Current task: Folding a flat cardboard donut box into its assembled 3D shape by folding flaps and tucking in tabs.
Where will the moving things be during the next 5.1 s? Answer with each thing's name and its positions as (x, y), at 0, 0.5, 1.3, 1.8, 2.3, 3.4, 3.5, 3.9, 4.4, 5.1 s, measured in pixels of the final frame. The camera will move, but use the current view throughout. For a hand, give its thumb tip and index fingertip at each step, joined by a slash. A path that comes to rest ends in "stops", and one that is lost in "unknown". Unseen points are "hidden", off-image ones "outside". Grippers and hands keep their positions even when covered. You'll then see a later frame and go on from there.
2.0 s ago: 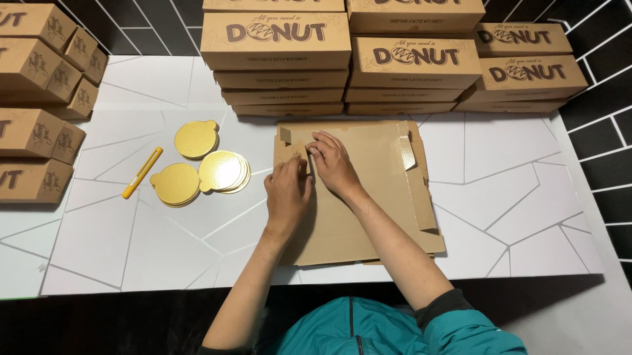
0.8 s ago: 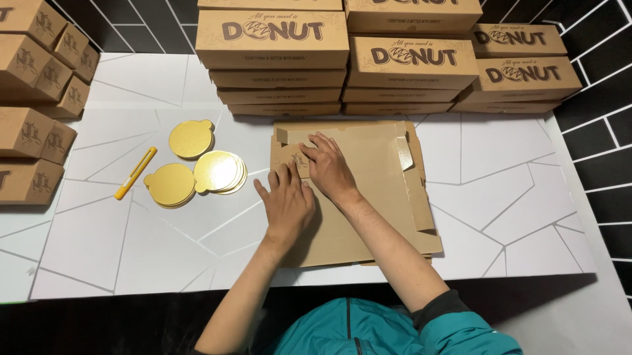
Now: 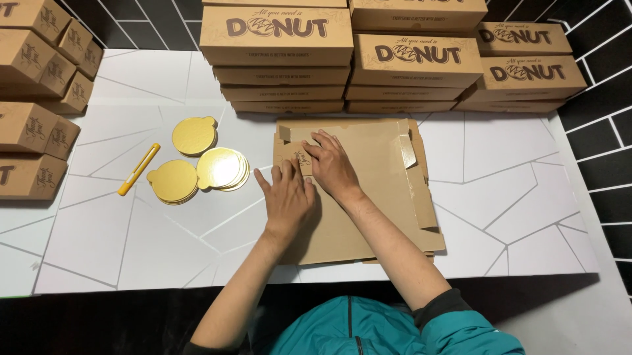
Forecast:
left hand: (306, 181)/(294, 160) (303, 207)/(295, 181) (302, 206)/(276, 187) (298, 209)/(299, 180) (308, 221)/(304, 188) (311, 212)/(298, 186) (312, 222)/(298, 197) (312, 207)/(298, 180) (314, 225)/(301, 201) (298, 224)/(279, 210)
right hand: (314, 156)/(302, 145) (315, 156)/(302, 144) (290, 177)/(285, 167) (313, 164)/(291, 151) (315, 194)/(310, 186) (317, 194)/(312, 186) (316, 194)/(311, 186) (316, 195)/(310, 187) (316, 194)/(311, 185) (322, 196)/(296, 195)

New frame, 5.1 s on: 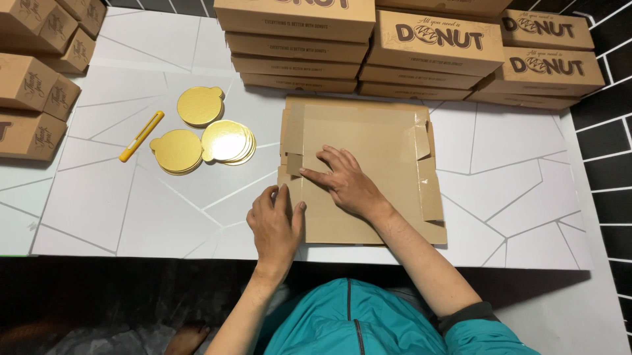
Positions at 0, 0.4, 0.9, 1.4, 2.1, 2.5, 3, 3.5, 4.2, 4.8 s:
left hand: (302, 202)/(284, 187) (302, 205)/(276, 191) (304, 210)/(280, 189) (298, 209)/(285, 189) (330, 222)/(313, 200) (321, 203)/(303, 179) (316, 217)/(301, 192) (316, 224)/(301, 201) (318, 199)/(305, 174) (308, 235)/(283, 209)
right hand: (327, 176)/(301, 173) (322, 186)/(301, 173) (320, 191)/(301, 173) (320, 191)/(301, 172) (313, 188)/(308, 168) (312, 187)/(307, 170) (311, 186)/(306, 170) (312, 185)/(307, 169) (313, 185)/(308, 170) (331, 177)/(315, 166)

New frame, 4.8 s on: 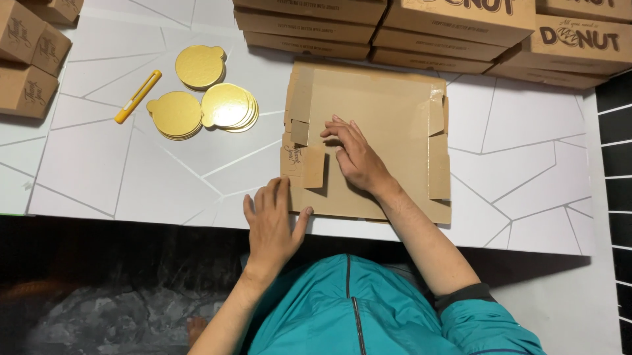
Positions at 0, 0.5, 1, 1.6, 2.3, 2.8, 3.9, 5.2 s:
left hand: (310, 209)/(286, 180) (305, 209)/(282, 192) (320, 216)/(314, 196) (326, 217)/(307, 194) (325, 216)/(306, 185) (326, 234)/(305, 205) (312, 213)/(303, 199) (410, 140)/(412, 111)
right hand: (337, 150)/(321, 138) (315, 174)/(304, 173) (328, 177)/(306, 166) (316, 195)/(307, 169) (318, 193)/(305, 168) (318, 192)/(305, 168) (327, 166)/(317, 153) (435, 100)/(434, 93)

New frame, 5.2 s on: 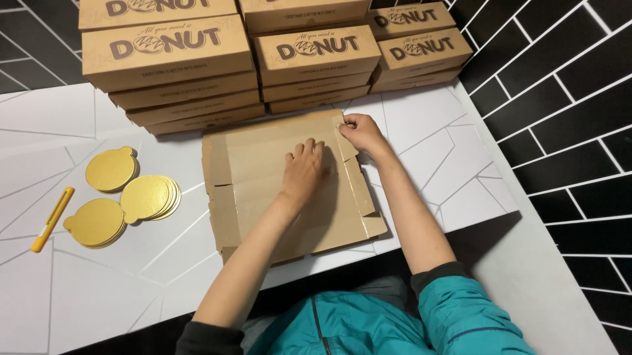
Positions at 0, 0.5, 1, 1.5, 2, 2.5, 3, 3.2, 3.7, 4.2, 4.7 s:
left hand: (328, 169)/(320, 145) (334, 165)/(339, 140) (332, 145)/(328, 136) (334, 117)/(333, 130) (340, 127)/(335, 127) (338, 136)/(332, 129) (335, 138)/(333, 127) (335, 137)/(334, 128) (337, 135)/(335, 128) (338, 135)/(335, 129) (341, 140)/(336, 136)
right hand: (340, 128)/(339, 123) (333, 115)/(329, 109) (337, 118)/(332, 113) (342, 130)/(336, 114) (344, 119)/(338, 114) (340, 110)/(338, 109) (339, 124)/(343, 123) (338, 126)/(343, 126) (342, 125)/(343, 130) (341, 127)/(343, 132) (334, 130)/(345, 134)

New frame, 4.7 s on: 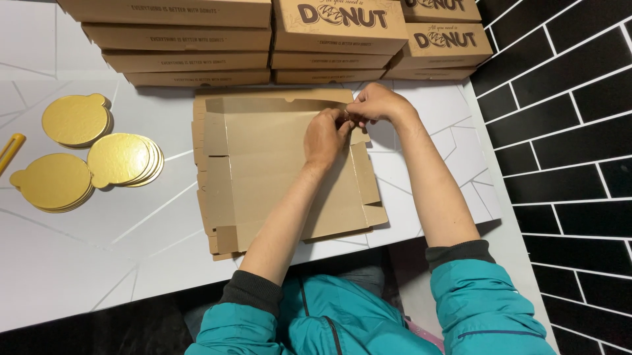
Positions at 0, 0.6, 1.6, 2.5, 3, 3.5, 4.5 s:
yellow utility knife: (8, 158) (8, 158) (8, 158) (8, 158) outside (127, 124) (320, 127)
left hand: (351, 127)/(346, 121) (349, 127)/(347, 121) (346, 120)/(346, 115) (249, 110)/(249, 97) outside (135, 143)/(144, 116) (322, 125)/(325, 133)

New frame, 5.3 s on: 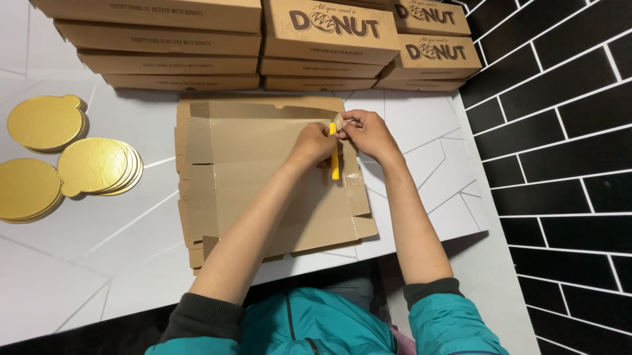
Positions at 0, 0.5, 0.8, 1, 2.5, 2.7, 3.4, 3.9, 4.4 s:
left hand: (338, 136)/(334, 141) (343, 138)/(340, 127) stops

